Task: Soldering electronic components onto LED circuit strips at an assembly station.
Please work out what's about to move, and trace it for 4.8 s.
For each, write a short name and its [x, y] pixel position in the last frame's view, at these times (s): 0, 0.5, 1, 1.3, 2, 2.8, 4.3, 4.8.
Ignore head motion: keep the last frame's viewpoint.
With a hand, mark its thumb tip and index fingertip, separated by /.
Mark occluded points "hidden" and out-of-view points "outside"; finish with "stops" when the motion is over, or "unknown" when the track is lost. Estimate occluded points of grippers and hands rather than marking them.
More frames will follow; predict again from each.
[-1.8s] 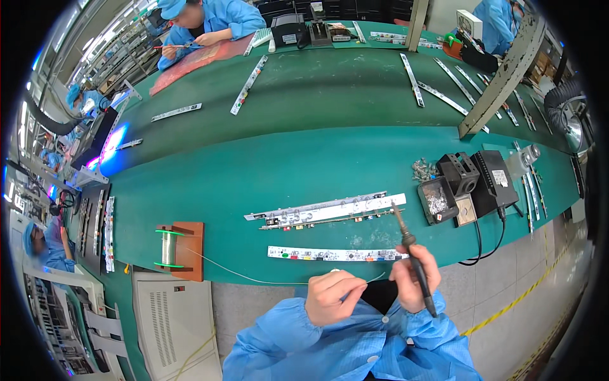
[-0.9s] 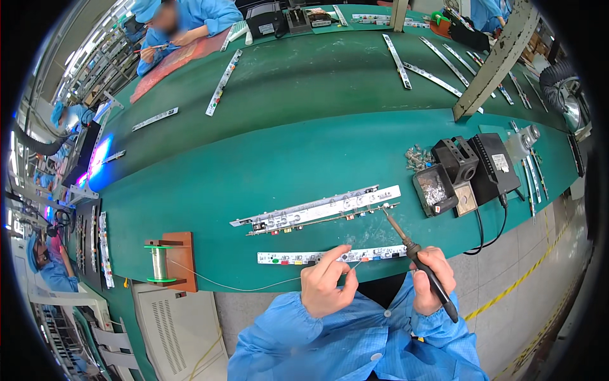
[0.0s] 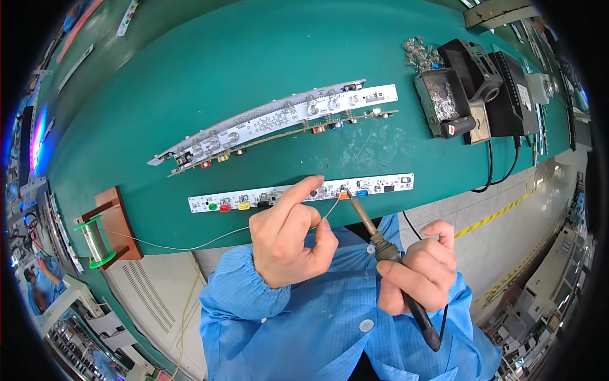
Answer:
soldering iron: [390, 262] [373, 264] [369, 263] [369, 264] [448, 192] [447, 181] [445, 175] [437, 169]
solder wire: [214, 241] [213, 243] [213, 244] [213, 244] [221, 235] [222, 231] [243, 228] [243, 228]
white LED circuit strip: [301, 192] [301, 192] [301, 192] [301, 192] [301, 192] [301, 192] [289, 189] [316, 177]
left hand: [316, 224]/[310, 227] [310, 225]/[305, 229] [313, 219]/[309, 219] [314, 217]/[310, 218] [354, 204]/[356, 205] [357, 203]/[360, 201] [184, 209]/[181, 201] [182, 209]/[177, 196]
right hand: [383, 274]/[383, 265] [369, 267]/[362, 258] [365, 268]/[356, 257] [365, 269]/[356, 258] [455, 213]/[446, 193] [459, 197]/[443, 181] [417, 180]/[442, 163] [407, 179]/[437, 162]

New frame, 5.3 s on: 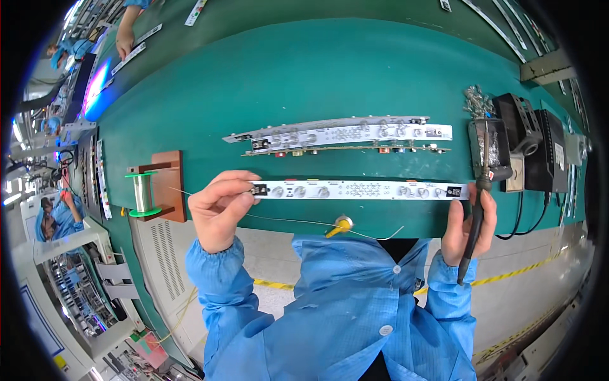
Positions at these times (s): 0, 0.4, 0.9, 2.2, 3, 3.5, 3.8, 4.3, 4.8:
soldering iron: [481, 195] [480, 199] [479, 201] [471, 200] [477, 222] [477, 209] [478, 209] [505, 224] [478, 209]
solder wire: [285, 220] [285, 220] [285, 220] [281, 227] [274, 232] [273, 231] [273, 232] [290, 226] [296, 226]
white LED circuit strip: [360, 190] [337, 108] [205, 3] stops
white LED circuit strip: [344, 149] [344, 149] [344, 149] [357, 197] [357, 197] [357, 197] [357, 197] [357, 197] [347, 197]
left hand: [248, 198]/[246, 182] [197, 109]/[204, 100] [325, 148]/[329, 136] [384, 255]/[396, 247] [397, 219]/[400, 217] [399, 218]/[401, 216] [403, 217]/[403, 217] [397, 243]/[405, 239] [257, 200]/[254, 191]
right hand: [456, 206]/[483, 190] [459, 209]/[485, 189] [457, 208]/[483, 189] [457, 211]/[471, 188] [478, 229]/[475, 217] [480, 217]/[472, 205] [481, 217]/[472, 204] [496, 236]/[505, 216] [471, 216]/[483, 194]

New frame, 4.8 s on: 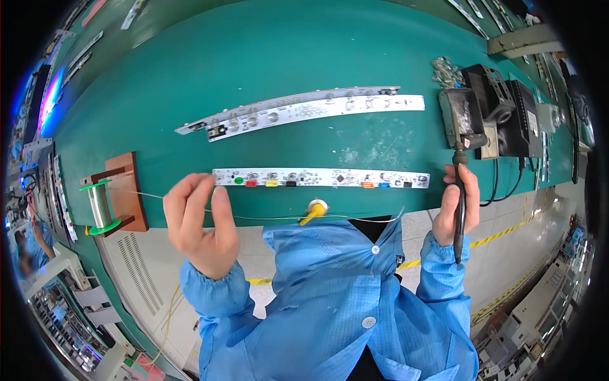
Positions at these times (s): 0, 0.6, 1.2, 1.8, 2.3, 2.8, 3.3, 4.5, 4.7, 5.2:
solder wire: [262, 218] [262, 218] [262, 218] [262, 218] [262, 218] [262, 218] [262, 218] [258, 208] [255, 205] [253, 198]
white LED circuit strip: [321, 178] [334, 175] [342, 174] [333, 173] outside outside stops
white LED circuit strip: [314, 110] [314, 110] [314, 110] [314, 110] [314, 110] [320, 106] [316, 129] [342, 165] stops
left hand: [222, 194]/[217, 184] [208, 189]/[200, 174] [209, 187]/[205, 175] [222, 194]/[216, 174] [164, 22]/[179, 22] [291, 118]/[298, 99] [300, 134]/[306, 125] [380, 212]/[396, 202] [384, 198]/[397, 188] [388, 187]/[391, 184]
right hand: [452, 186]/[462, 163] [435, 184]/[460, 178] [431, 186]/[458, 166] [445, 181]/[467, 165] [454, 184]/[469, 161] [453, 185]/[468, 161] [450, 184]/[468, 161] [447, 183]/[459, 158] [477, 192]/[464, 173] [470, 179]/[463, 173]

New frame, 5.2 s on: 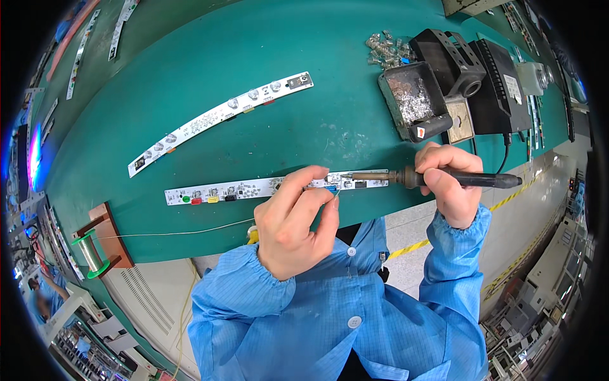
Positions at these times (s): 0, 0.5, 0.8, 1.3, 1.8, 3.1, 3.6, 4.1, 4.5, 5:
soldering iron: [428, 178] [427, 173] [428, 172] [432, 176] [420, 175] [414, 173] [415, 169] [417, 170] [401, 163] [396, 162]
solder wire: [205, 230] [204, 229] [204, 229] [219, 243] stops
white LED circuit strip: [276, 187] [276, 187] [276, 187] [276, 187] [258, 185] [254, 209] [106, 20] stops
white LED circuit strip: [217, 114] [217, 114] [217, 114] [217, 114] [217, 114] [217, 114] [217, 114] [237, 148] [266, 179] [270, 186]
left hand: [328, 200]/[327, 198] [330, 198]/[329, 196] [331, 201]/[330, 200] [227, 230]/[221, 225] [175, 197]/[170, 187] [143, 213]/[146, 204] [140, 99]/[136, 82] [204, 165]/[210, 152] [231, 190]/[241, 178] [238, 192]/[245, 186]
right hand: [427, 175]/[419, 168] [427, 170]/[416, 165] [430, 170]/[418, 165] [427, 196]/[436, 167] [394, 179]/[414, 155] [393, 188]/[417, 174] [393, 186]/[418, 165] [390, 183]/[417, 161] [373, 171]/[394, 148] [373, 170]/[389, 148]

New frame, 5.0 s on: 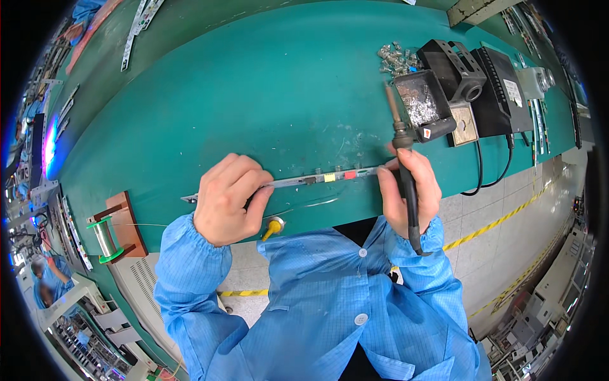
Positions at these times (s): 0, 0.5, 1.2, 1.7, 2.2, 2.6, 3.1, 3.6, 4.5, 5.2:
soldering iron: [405, 162] [421, 165] [385, 177] [379, 176] [375, 176] [375, 176] [379, 179] [384, 174] stops
white LED circuit strip: [290, 182] [252, 152] [303, 171] [306, 175] [307, 175] [307, 176] [309, 177] [311, 174] [312, 173] [315, 167]
left hand: [261, 186]/[268, 179] [222, 165]/[234, 154] [229, 203]/[218, 172] [232, 181]/[231, 171] [236, 184]/[237, 172] [240, 186]/[239, 173] [242, 184]/[239, 175] [237, 182]/[240, 171] [244, 179]/[242, 170] [244, 179]/[246, 173]
right hand: [385, 170]/[399, 148] [401, 184]/[419, 153] [366, 183]/[378, 175] [366, 183]/[370, 179] [367, 181]/[369, 178] [365, 181]/[365, 176] [368, 184]/[371, 183] [371, 178]/[375, 177] [371, 181]/[374, 176] [369, 176]/[367, 170]

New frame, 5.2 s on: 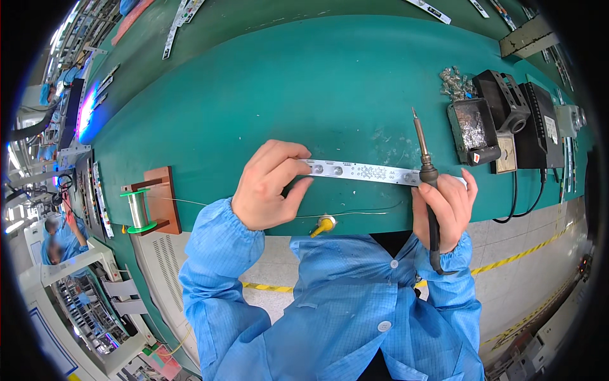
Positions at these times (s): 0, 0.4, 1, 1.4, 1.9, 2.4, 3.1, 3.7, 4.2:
soldering iron: [430, 187] [433, 182] [433, 179] [462, 188] [459, 186] [466, 191] [492, 200] [481, 200] [481, 192]
solder wire: [300, 217] [300, 217] [275, 215] [254, 216] [212, 230] [260, 228] [314, 217] [314, 211] [311, 212]
white LED circuit strip: [369, 172] [369, 177] [360, 181] [366, 180] [355, 185] [357, 182] [364, 183] stops
left hand: [300, 172]/[305, 167] [300, 170]/[307, 161] [371, 227]/[382, 218] [331, 211]/[333, 205] [295, 172]/[297, 169] [337, 241]/[344, 236] [400, 233]/[404, 231] [396, 210]/[389, 217] [400, 207]/[395, 210]
right hand: [419, 190]/[421, 183] [421, 186]/[429, 175] [422, 184]/[424, 171] [445, 192]/[459, 178] [447, 191]/[459, 172] [445, 200]/[467, 182] [486, 231]/[490, 199] [481, 198]/[473, 192] [483, 191]/[472, 185]

